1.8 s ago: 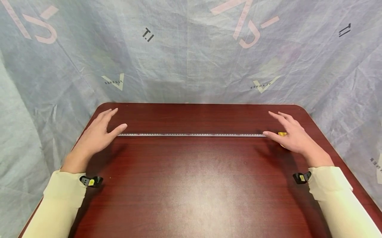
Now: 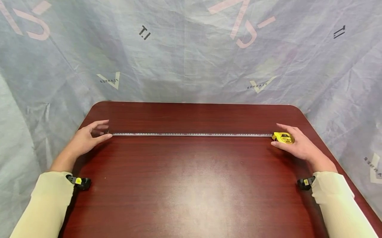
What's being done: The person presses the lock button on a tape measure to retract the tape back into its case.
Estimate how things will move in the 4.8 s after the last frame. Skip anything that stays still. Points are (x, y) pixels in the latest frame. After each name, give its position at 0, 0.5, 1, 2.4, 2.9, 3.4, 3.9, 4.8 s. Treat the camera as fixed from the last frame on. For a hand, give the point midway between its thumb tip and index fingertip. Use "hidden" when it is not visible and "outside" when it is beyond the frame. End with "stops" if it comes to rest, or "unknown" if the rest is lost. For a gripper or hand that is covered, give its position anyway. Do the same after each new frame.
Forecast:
yellow tape measure: (284, 138) (283, 138) (283, 139) (283, 140) (286, 137) (289, 135) (292, 132) (295, 129)
left hand: (110, 127) (111, 129) (111, 130) (110, 131) (109, 128) (107, 126) (103, 121) (101, 119)
right hand: (277, 134) (277, 137) (277, 138) (278, 139) (280, 138) (282, 134) (285, 132) (288, 128)

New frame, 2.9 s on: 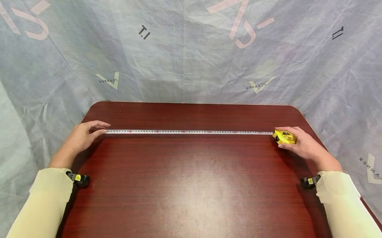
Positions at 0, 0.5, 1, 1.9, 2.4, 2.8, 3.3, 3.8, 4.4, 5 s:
yellow tape measure: (285, 137) (288, 134) (291, 132) (294, 128) (292, 127) stops
left hand: (107, 128) (105, 126) (102, 121) (100, 119) (99, 119) stops
right hand: (279, 138) (281, 135) (284, 132) (287, 128) (287, 130) (287, 132) (286, 133) stops

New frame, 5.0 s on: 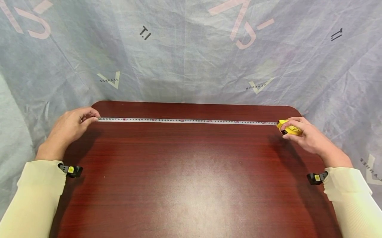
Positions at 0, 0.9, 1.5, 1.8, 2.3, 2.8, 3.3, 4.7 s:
yellow tape measure: (289, 128) (289, 130) (288, 131) (286, 130) (283, 129) (281, 129) (281, 129) (275, 131)
left hand: (97, 118) (97, 118) (99, 119) (100, 120) (102, 120) (102, 120) (102, 120) (106, 120)
right hand: (284, 135) (283, 130) (281, 130) (280, 130) (276, 130) (275, 130) (275, 130) (268, 131)

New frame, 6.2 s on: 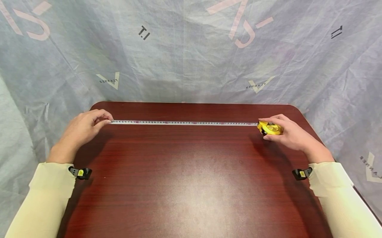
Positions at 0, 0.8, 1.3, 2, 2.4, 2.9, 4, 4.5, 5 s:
yellow tape measure: (270, 129) (266, 130) (264, 129) (262, 128) (261, 128) (259, 128) (256, 128) (255, 128) (253, 128)
left hand: (111, 121) (114, 122) (116, 122) (117, 122) (118, 122) (120, 122) (121, 122) (123, 121) (124, 121)
right hand: (264, 130) (259, 131) (256, 131) (254, 130) (254, 130) (252, 130) (251, 130) (249, 130) (247, 130)

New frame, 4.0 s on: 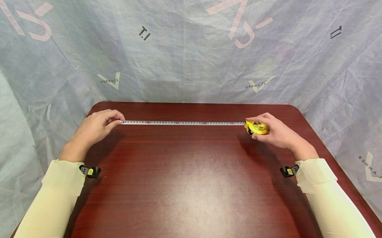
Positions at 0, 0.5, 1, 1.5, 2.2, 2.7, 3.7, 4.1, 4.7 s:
yellow tape measure: (257, 128) (255, 128) (253, 127) (251, 127) (248, 128) (245, 128) (237, 128) (236, 128) (234, 128)
left hand: (122, 122) (124, 121) (126, 121) (128, 121) (132, 121) (133, 122) (136, 122) (137, 123) (139, 123)
right hand: (251, 129) (249, 130) (247, 129) (246, 129) (243, 129) (240, 130) (232, 130) (230, 130) (228, 130)

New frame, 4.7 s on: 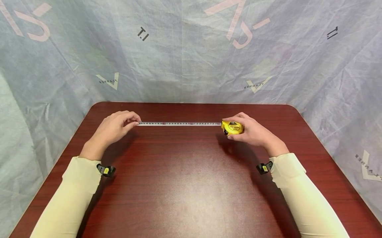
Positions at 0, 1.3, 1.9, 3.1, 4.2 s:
yellow tape measure: (232, 128) (229, 128) (228, 128) (225, 127) (221, 127)
left hand: (138, 123) (144, 123) (147, 123) (151, 124) (154, 125)
right hand: (227, 129) (223, 130) (221, 130) (219, 130) (215, 130)

